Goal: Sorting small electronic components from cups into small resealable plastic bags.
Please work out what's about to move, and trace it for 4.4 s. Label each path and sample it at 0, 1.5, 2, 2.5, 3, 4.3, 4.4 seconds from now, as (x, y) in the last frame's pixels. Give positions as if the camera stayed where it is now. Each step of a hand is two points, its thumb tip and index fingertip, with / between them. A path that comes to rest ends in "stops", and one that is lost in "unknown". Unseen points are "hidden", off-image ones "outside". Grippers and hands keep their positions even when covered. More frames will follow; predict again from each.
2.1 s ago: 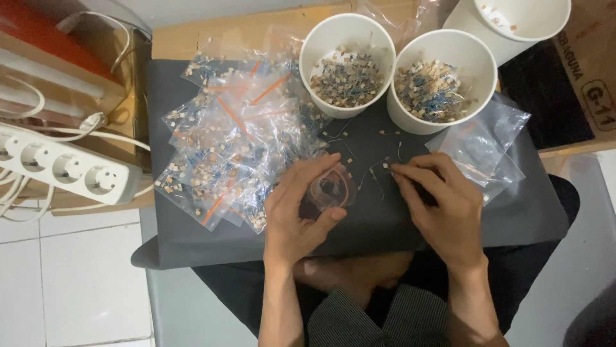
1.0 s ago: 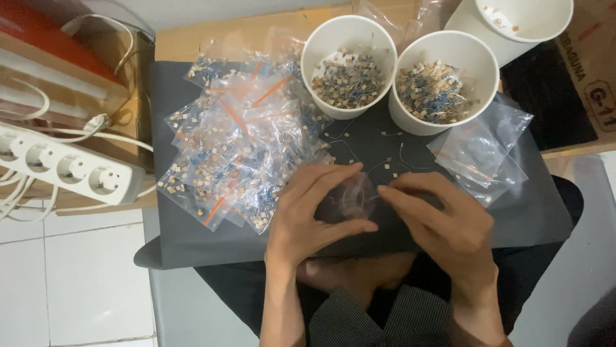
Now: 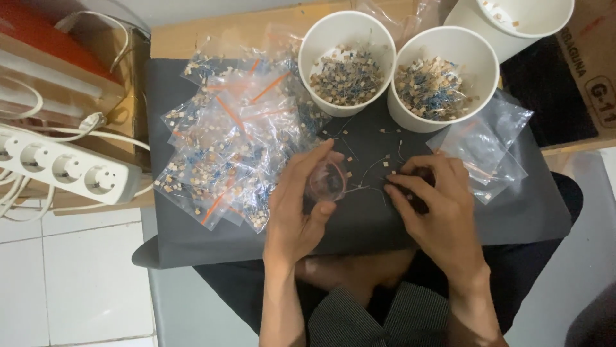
small clear zip bag with red seal: (325, 181) (343, 196) (338, 197) (346, 189) (353, 194) (321, 181) (326, 182)
tiny component with wire lead: hidden hidden hidden hidden hidden (399, 176) (404, 189)
left hand: (331, 207)/(329, 145) (370, 209)/(359, 152) (371, 220)/(345, 138) (361, 211)/(344, 140) (374, 215)/(361, 161) (343, 194)/(316, 148) (350, 196)/(323, 151)
right hand: (388, 186)/(390, 179) (357, 194)/(368, 167) (377, 189)/(378, 177) (403, 180)/(400, 177) (384, 191)/(384, 167) (403, 162)/(403, 163) (415, 159)/(415, 160)

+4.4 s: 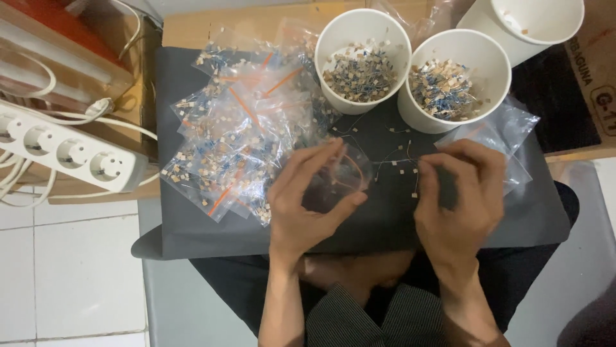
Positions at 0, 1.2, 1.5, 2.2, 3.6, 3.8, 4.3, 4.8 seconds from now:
small clear zip bag with red seal: (340, 175) (330, 176) (337, 177) (343, 185) (348, 181) stops
tiny component with wire lead: hidden hidden hidden hidden (393, 170) (370, 175) hidden hidden
left hand: (363, 190)/(338, 144) (353, 186)/(330, 140) (357, 190)/(333, 143) (374, 199)/(359, 153) (368, 191)/(354, 149) stops
right hand: (428, 157)/(428, 158) (357, 143)/(361, 144) (375, 150)/(374, 151) (376, 189)/(364, 179) (416, 166)/(422, 161) (393, 176)/(400, 167) (401, 157)/(402, 148) (383, 158)/(384, 157)

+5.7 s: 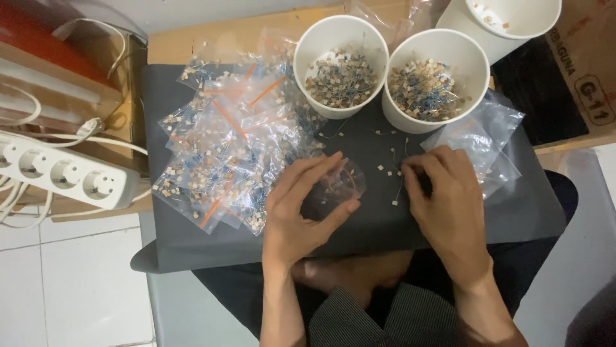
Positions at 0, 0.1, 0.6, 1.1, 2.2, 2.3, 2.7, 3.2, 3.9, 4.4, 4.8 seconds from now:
small clear zip bag with red seal: (336, 187) (337, 188) (338, 186) (337, 188) (344, 197) (340, 196) (334, 186) (336, 186) (340, 184) (343, 197) (322, 185)
tiny component with wire lead: (405, 147) (405, 147) (405, 147) (397, 160) (343, 188) hidden hidden hidden hidden hidden hidden
tiny component with wire lead: (398, 196) (398, 196) (398, 196) (398, 196) (398, 196) (398, 196) (398, 196) (398, 196) (379, 183) (358, 187) hidden
left hand: (356, 199)/(340, 159) (356, 199)/(340, 159) (356, 199)/(340, 159) (357, 200)/(341, 160) (363, 212)/(348, 166) (361, 211)/(346, 165) (350, 202)/(335, 158) (352, 199)/(337, 157) (357, 198)/(343, 156) (369, 213)/(357, 169) (340, 198)/(321, 156)
right hand: (407, 169)/(406, 169) (407, 173)/(406, 166) (404, 166)/(404, 161) (408, 161)/(410, 165) (351, 184)/(355, 178) (347, 187)/(349, 183) (398, 171)/(391, 169) (406, 178)/(403, 174) (399, 178)/(401, 178) (374, 201)/(367, 184) (370, 154)/(364, 144)

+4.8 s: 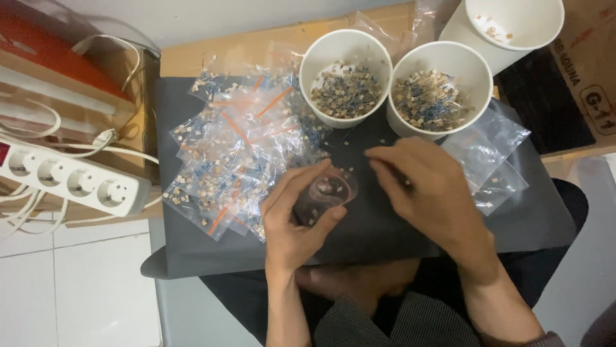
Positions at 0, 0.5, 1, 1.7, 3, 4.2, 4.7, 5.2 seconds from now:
small clear zip bag with red seal: (327, 193) (329, 193) (336, 197) (336, 194) (338, 196) stops
tiny component with wire lead: hidden (345, 148) (368, 173) hidden hidden hidden hidden hidden
left hand: (345, 206)/(326, 164) (350, 204)/(329, 165) (357, 208)/(340, 168) (354, 208)/(340, 168) (357, 208)/(343, 168) (363, 214)/(343, 170) stops
right hand: (374, 162)/(368, 152) (354, 156)/(355, 157) (387, 175)/(382, 173) (396, 165)/(385, 161) (391, 194)/(384, 189) (392, 179)/(379, 177) (365, 184)/(368, 185) (383, 178)/(374, 171)

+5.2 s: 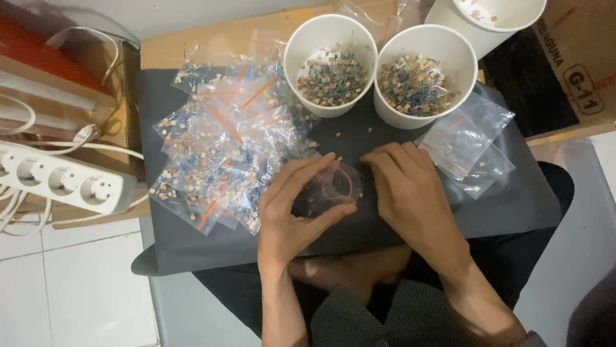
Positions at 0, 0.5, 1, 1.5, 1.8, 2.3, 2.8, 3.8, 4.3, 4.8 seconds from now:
small clear zip bag with red seal: (330, 188) (330, 188) (332, 189) (330, 195) (332, 190) (358, 167) (362, 156) (381, 155) (377, 162) (344, 185)
tiny component with wire lead: hidden hidden (374, 162) (343, 190) hidden hidden hidden hidden hidden hidden
left hand: (355, 204)/(330, 157) (355, 204)/(333, 157) (356, 203)/(335, 158) (359, 206)/(344, 165) (350, 200)/(334, 157) (330, 181)/(331, 152) (323, 175)/(320, 157) (358, 166)/(347, 130) (393, 180)/(374, 126) (371, 204)/(342, 147)
right hand: (373, 167)/(364, 160) (378, 171)/(374, 171) (389, 171)/(392, 149) (346, 191)/(345, 158) (345, 207)/(348, 183) (388, 160)/(381, 151) (397, 161)/(391, 142) (439, 152)/(400, 136) (430, 165)/(398, 138) (435, 159)/(416, 145)

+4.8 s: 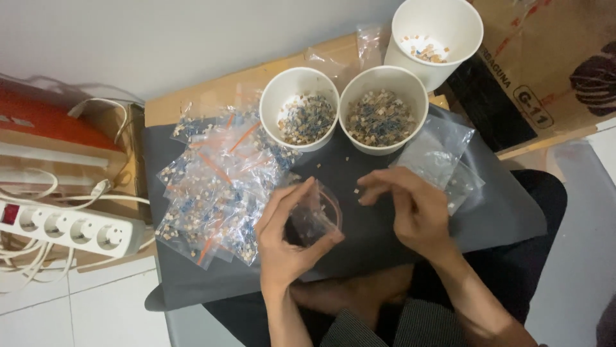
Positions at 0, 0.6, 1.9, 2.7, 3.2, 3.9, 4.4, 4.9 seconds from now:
left hand: (342, 231)/(312, 181) (341, 235)/(307, 186) (342, 235)/(315, 187) (344, 232)/(319, 186) (348, 228)/(322, 186) stops
right hand: (394, 184)/(374, 174) (374, 126)/(373, 107) (381, 121)/(385, 132) (382, 109)/(348, 105) (387, 140)/(379, 112) (384, 124)/(365, 121) (378, 123)/(393, 131) (383, 112)/(357, 105)

